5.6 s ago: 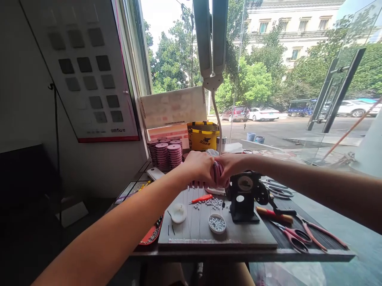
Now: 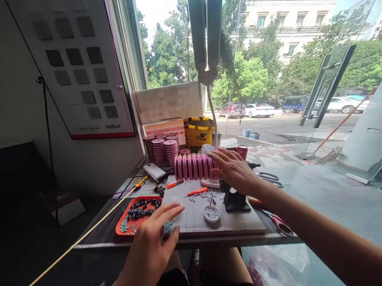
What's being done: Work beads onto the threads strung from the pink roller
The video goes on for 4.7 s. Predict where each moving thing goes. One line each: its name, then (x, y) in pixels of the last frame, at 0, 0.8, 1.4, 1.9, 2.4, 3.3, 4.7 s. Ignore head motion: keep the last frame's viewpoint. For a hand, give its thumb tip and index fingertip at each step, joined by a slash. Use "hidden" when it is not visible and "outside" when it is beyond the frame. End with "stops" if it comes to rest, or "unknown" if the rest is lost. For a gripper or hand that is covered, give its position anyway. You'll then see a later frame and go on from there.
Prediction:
left hand: (175, 226)/(184, 211) (189, 160)/(180, 157) (193, 168)/(191, 158) (221, 204)/(224, 202) (224, 211)/(228, 203) (176, 161)/(175, 176) (173, 163)/(169, 177)

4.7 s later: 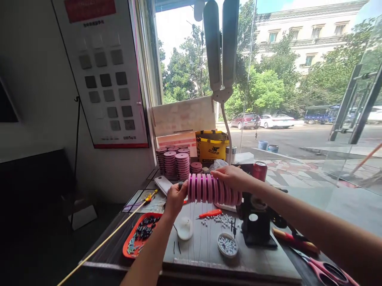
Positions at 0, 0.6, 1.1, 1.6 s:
left hand: (188, 181)/(182, 196) (239, 226)/(242, 226) (240, 238)/(244, 228) (247, 235)/(250, 231)
right hand: (211, 172)/(221, 184) (209, 170)/(221, 182) (215, 180)/(215, 176) (217, 172)/(220, 181)

